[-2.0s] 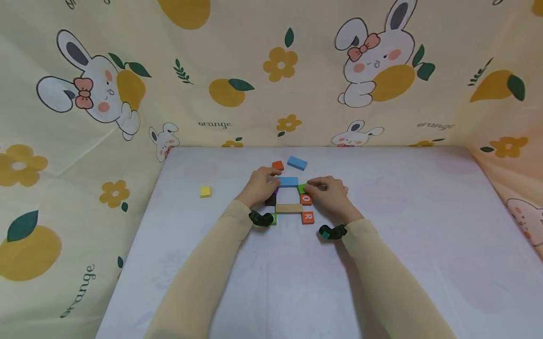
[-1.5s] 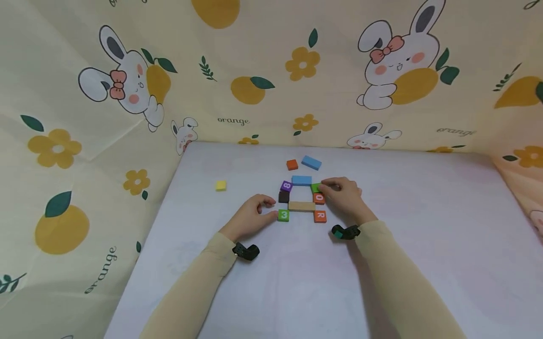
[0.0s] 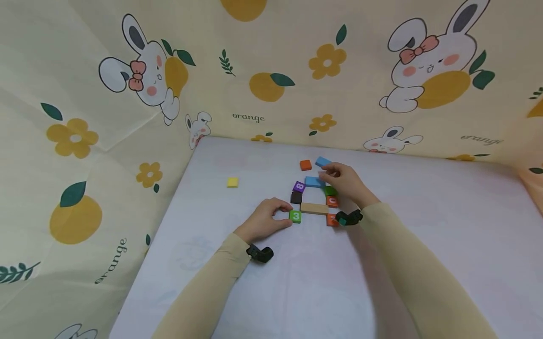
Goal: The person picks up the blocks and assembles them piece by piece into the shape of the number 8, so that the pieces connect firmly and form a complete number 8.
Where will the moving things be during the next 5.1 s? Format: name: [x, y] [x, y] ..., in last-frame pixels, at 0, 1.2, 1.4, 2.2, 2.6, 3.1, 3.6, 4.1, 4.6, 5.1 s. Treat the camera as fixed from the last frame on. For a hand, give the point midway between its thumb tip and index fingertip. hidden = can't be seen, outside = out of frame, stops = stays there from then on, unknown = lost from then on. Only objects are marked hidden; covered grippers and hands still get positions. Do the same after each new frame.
plain orange square block: [305, 165] [312, 165] [319, 168] [349, 219] [343, 232] [336, 234] [334, 234] stops
left hand: [297, 216] [297, 215] [297, 216] [298, 216] [298, 216] [298, 216] [299, 216] [299, 216] [298, 216] [276, 198]
right hand: [325, 173] [318, 167] [324, 170] [355, 222] [349, 236] [343, 239] stops

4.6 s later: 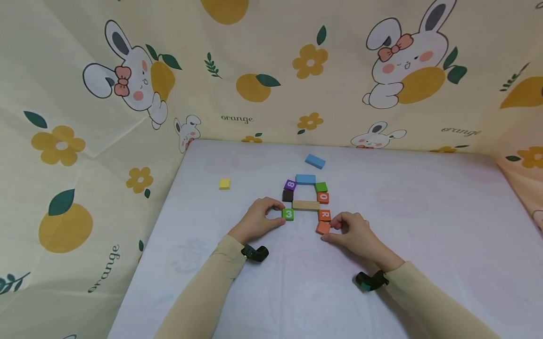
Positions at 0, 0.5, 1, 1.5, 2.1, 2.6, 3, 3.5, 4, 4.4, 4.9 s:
yellow square block: [224, 184] [224, 184] [224, 184] [225, 185] [227, 190] [246, 211] [271, 232] [280, 234] [291, 231] [292, 228] [291, 227]
left hand: [290, 214] [267, 197] [230, 183] [231, 185] [232, 192] [251, 213] [277, 234] [282, 236] [294, 234] stops

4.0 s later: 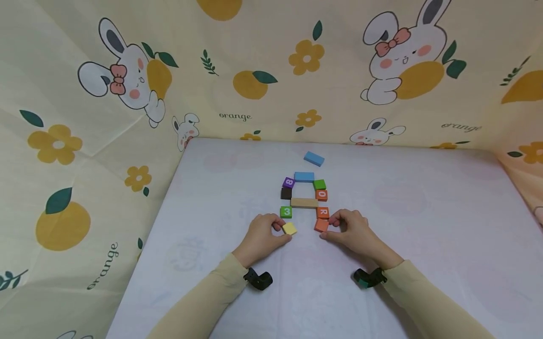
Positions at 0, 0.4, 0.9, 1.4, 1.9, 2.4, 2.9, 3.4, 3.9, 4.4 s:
blue rectangular block: [314, 158] [314, 158] [314, 158] [314, 158] [314, 158] [314, 158] [314, 159] [327, 169] [320, 199] [308, 229]
right hand: [329, 230] [330, 230] [331, 230] [333, 222] [333, 167] [326, 158] [324, 163] [337, 174] [331, 203] [319, 232]

